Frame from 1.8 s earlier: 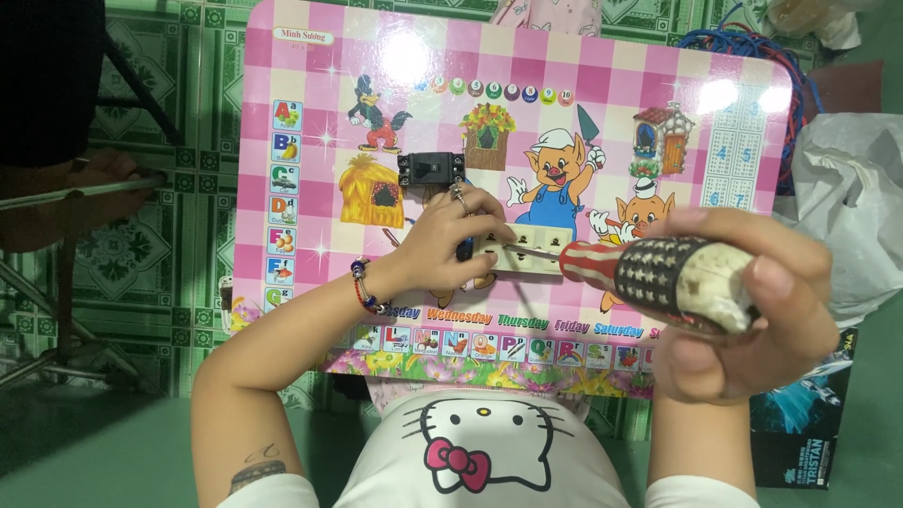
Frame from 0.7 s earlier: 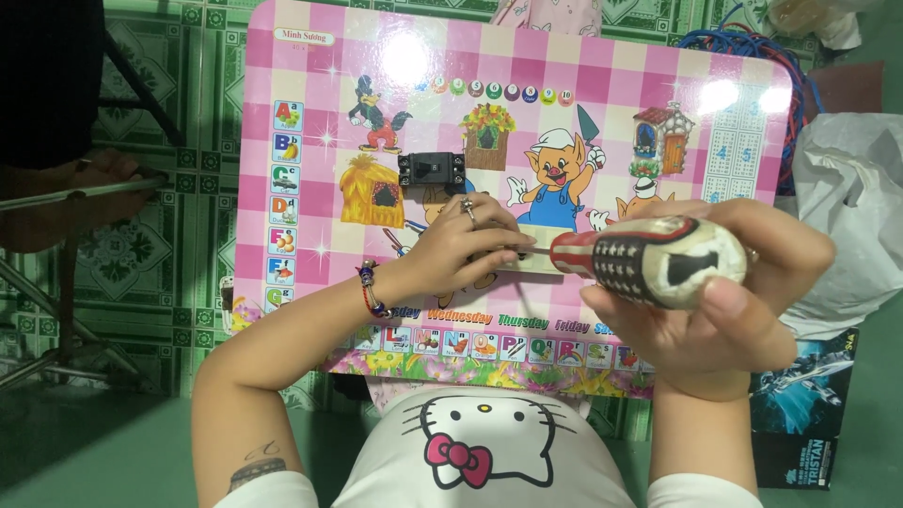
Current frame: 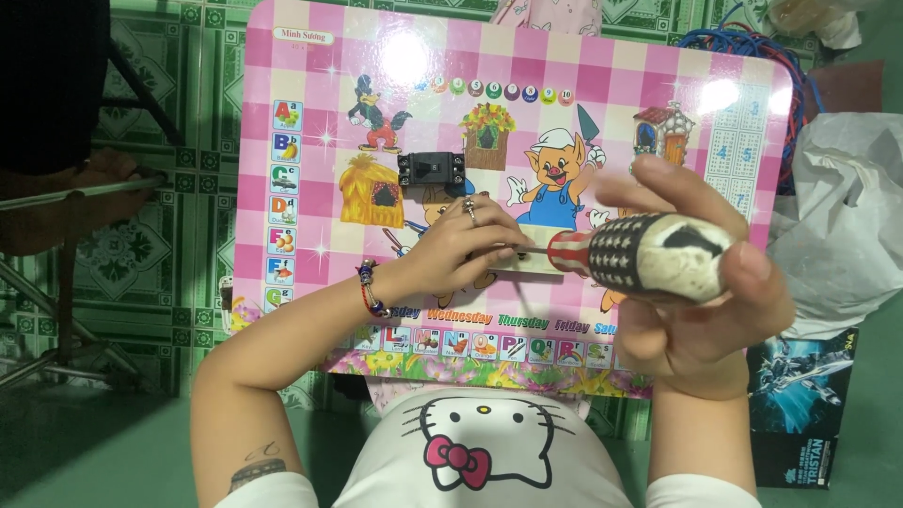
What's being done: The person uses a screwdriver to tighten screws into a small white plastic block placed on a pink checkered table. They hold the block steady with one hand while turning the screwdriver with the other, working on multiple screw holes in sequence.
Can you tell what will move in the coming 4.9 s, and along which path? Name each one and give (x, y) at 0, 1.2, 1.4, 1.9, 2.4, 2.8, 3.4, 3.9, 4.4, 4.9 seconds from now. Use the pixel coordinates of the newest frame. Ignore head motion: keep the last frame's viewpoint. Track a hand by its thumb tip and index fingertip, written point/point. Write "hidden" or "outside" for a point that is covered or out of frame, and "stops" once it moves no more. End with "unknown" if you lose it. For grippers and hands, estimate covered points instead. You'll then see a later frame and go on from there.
screwdriver with stars-and-stripes handle: (615, 255) (600, 281) (621, 279) (612, 292) (600, 287) (587, 301) (596, 302) (570, 301) (571, 284) (564, 295)
right hand: (692, 277)/(654, 196) (630, 343)/(701, 318) (605, 307)/(726, 338) (624, 367)/(763, 353) (596, 336)/(721, 374) (580, 324)/(691, 379) (562, 343)/(673, 357) (610, 341)/(661, 269) (607, 345)/(668, 296) (573, 331)/(651, 335)

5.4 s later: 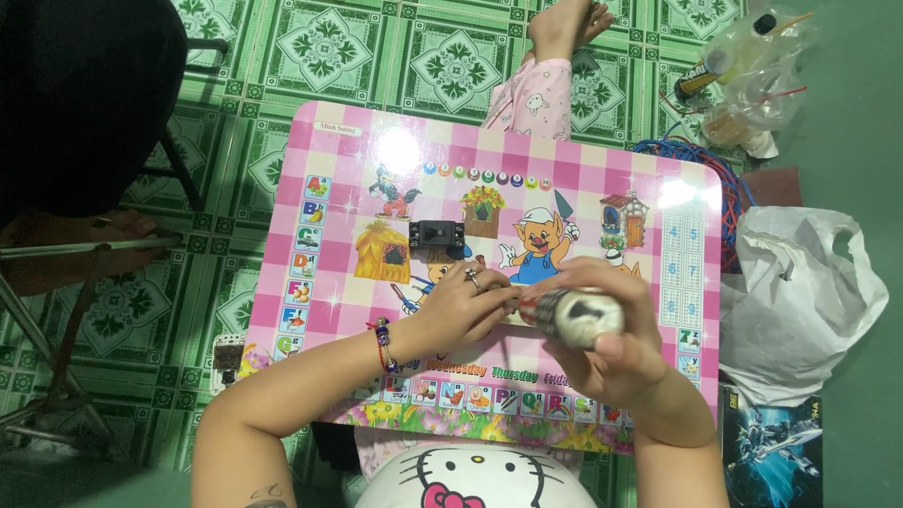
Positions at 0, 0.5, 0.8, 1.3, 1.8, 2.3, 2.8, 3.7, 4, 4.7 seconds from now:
screwdriver with stars-and-stripes handle: (556, 312) (567, 307) (579, 304) (581, 308) (584, 328) (581, 317) (579, 308) (592, 292) (595, 293) (612, 295)
left hand: (510, 308)/(520, 292) (509, 308)/(520, 292) (507, 310)/(520, 291) (506, 309)/(519, 292) (507, 310)/(519, 295) (507, 310)/(519, 294) (509, 320)/(521, 289) (509, 326)/(520, 280) stops
right hand: (545, 338)/(597, 343) (539, 327)/(618, 315) (608, 372)/(643, 316) (617, 361)/(649, 321) (630, 387)/(650, 358) (611, 379)/(634, 340) (601, 366)/(653, 332) (613, 332)/(660, 301) (635, 331)/(671, 271) (618, 310)/(690, 269)

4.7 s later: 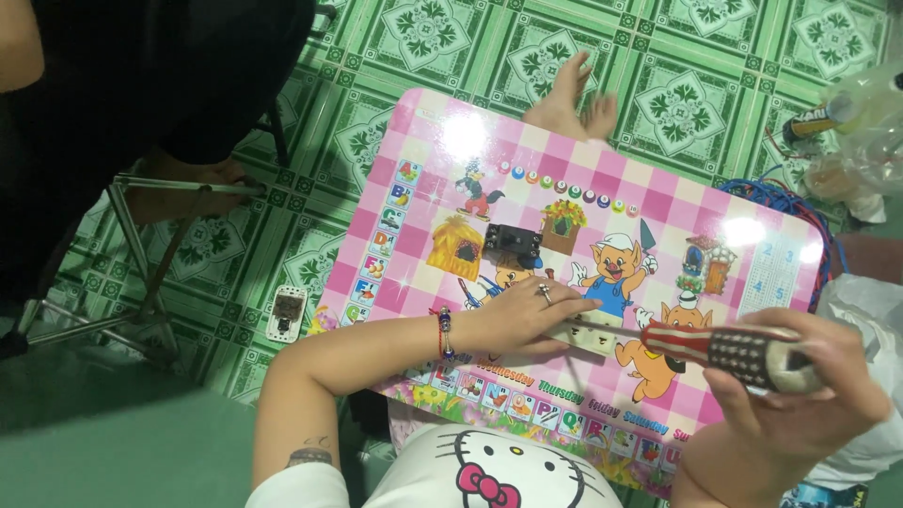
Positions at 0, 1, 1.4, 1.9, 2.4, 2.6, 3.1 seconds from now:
screwdriver with stars-and-stripes handle: (711, 349) (736, 311) (715, 342) (717, 315) (685, 294) (701, 317) (699, 327)
right hand: (711, 364)/(813, 346) (737, 361)/(835, 310) (710, 388)/(755, 321) (716, 359)/(763, 302) (639, 310)/(727, 265) (699, 359)/(736, 292) (693, 341)/(733, 301)

